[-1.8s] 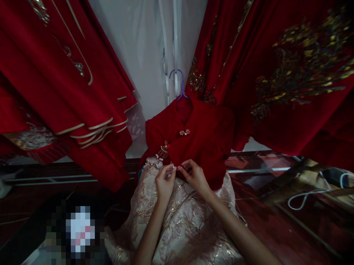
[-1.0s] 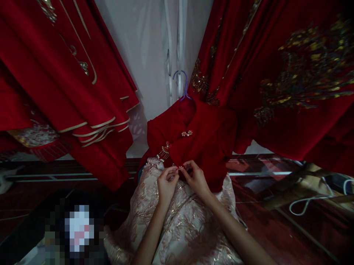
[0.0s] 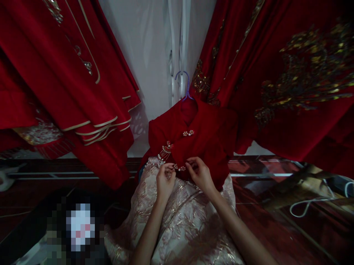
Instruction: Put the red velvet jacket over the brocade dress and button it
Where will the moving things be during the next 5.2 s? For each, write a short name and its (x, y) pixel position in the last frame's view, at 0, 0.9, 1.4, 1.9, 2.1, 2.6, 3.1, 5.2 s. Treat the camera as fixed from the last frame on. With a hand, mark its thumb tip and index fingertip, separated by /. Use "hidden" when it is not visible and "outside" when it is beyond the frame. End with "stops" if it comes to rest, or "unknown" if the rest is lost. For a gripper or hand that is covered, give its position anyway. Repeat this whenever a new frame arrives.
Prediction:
red velvet jacket: (194, 140) (194, 140) (195, 140) (195, 138) (195, 139) (194, 139) (199, 141) (195, 117)
pale pink brocade dress: (185, 219) (185, 219) (185, 219) (185, 219) (185, 219) (185, 219) (185, 219) (191, 202)
left hand: (174, 171)/(174, 166) (180, 172)/(179, 170) (170, 149)/(172, 148) (173, 149)/(173, 148) (174, 149)/(174, 149) (182, 139)/(184, 135) (193, 134)/(193, 134) (164, 123)/(161, 124)
right hand: (189, 163)/(188, 162) (184, 169)/(184, 169) (196, 174)/(195, 174) (193, 174)/(193, 173) (193, 174)/(193, 174) (196, 175)/(196, 174) (198, 183)/(196, 179) (224, 109)/(228, 114)

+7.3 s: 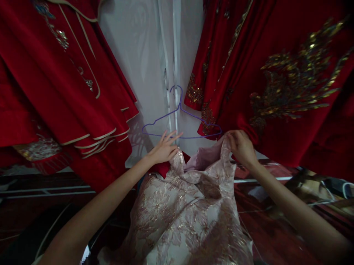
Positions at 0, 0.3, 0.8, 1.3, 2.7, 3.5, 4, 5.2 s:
red velvet jacket: (161, 169) (161, 169) (161, 169) (161, 169) (161, 169) (160, 164) (155, 160) (169, 142)
left hand: (178, 151)/(177, 152) (186, 157)/(185, 158) (185, 160)/(185, 161) (187, 152)/(187, 155) (146, 138)/(147, 140) (156, 156)/(156, 151) (146, 140)/(149, 142) (165, 120)/(165, 124)
right hand: (229, 136)/(226, 134) (237, 135)/(234, 132) (235, 129)/(233, 127) (213, 120)/(212, 120) (217, 118)/(216, 119) (216, 117)/(223, 126) (216, 117)/(222, 125) (191, 136)/(191, 136)

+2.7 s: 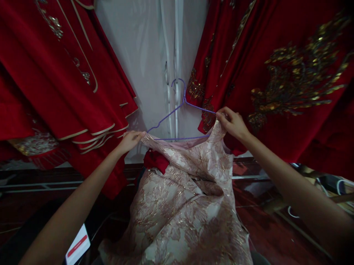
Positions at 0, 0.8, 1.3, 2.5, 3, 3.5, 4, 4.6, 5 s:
red velvet jacket: (157, 160) (160, 160) (155, 157) (167, 141) (169, 137) (175, 137) (181, 135) stops
pale pink brocade dress: (185, 202) (186, 201) (187, 200) (186, 227) stops
left hand: (146, 134)/(147, 136) (156, 152)/(156, 147) (146, 136)/(149, 138) (165, 116)/(165, 120) (166, 119)/(167, 123) (167, 125)/(167, 126) (169, 128)/(169, 129) (169, 129)/(166, 124) (171, 131)/(169, 127)
right hand: (219, 115)/(218, 116) (217, 114)/(224, 123) (217, 114)/(224, 122) (192, 133)/(191, 133) (192, 127)/(192, 124) (243, 115)/(238, 110) (231, 139)/(231, 131) (186, 145)/(188, 133) (259, 149)/(253, 137)

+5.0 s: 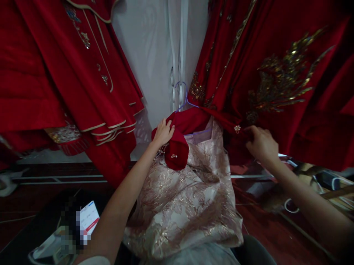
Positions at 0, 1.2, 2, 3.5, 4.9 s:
red velvet jacket: (185, 129) (195, 140) (200, 140) (194, 144) (196, 130)
left hand: (175, 126)/(173, 123) (173, 127)/(172, 125) (178, 132)/(175, 126) (184, 140)/(186, 138) (188, 139)/(188, 139)
right hand: (251, 141)/(246, 131) (197, 136)/(203, 127) (200, 128)/(206, 123) (188, 135)/(188, 132) (192, 134)/(189, 132)

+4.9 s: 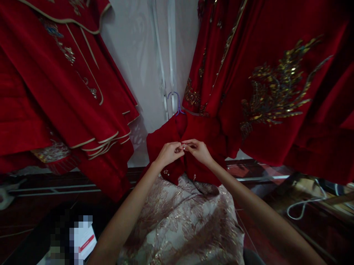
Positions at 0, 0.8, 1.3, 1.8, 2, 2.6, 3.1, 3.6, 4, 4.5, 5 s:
left hand: (182, 151)/(182, 152) (181, 145)/(184, 146) (188, 164)/(187, 160) (178, 159)/(177, 158) (170, 160)/(164, 157) (172, 161)/(167, 156) (170, 159)/(168, 156) (168, 160)/(167, 158) (172, 178)/(176, 171) (169, 174)/(173, 172) (172, 174)/(173, 172)
right hand: (185, 146)/(183, 143) (194, 152)/(194, 152) (194, 156)/(195, 154) (180, 169)/(184, 163) (181, 169)/(185, 162) (175, 157)/(174, 155) (173, 156)/(172, 155) (176, 157)/(173, 156) (194, 174)/(192, 168) (190, 176)/(190, 172) (188, 173)/(189, 174)

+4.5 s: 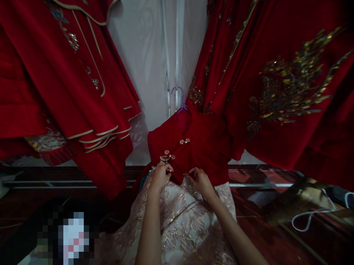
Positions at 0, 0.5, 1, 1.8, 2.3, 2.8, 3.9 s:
right hand: (190, 176)/(190, 173) (189, 173)/(189, 173) (182, 174)/(185, 175) (174, 169)/(174, 166) (176, 168)/(175, 167) (177, 169)/(175, 168) (184, 176)/(181, 170)

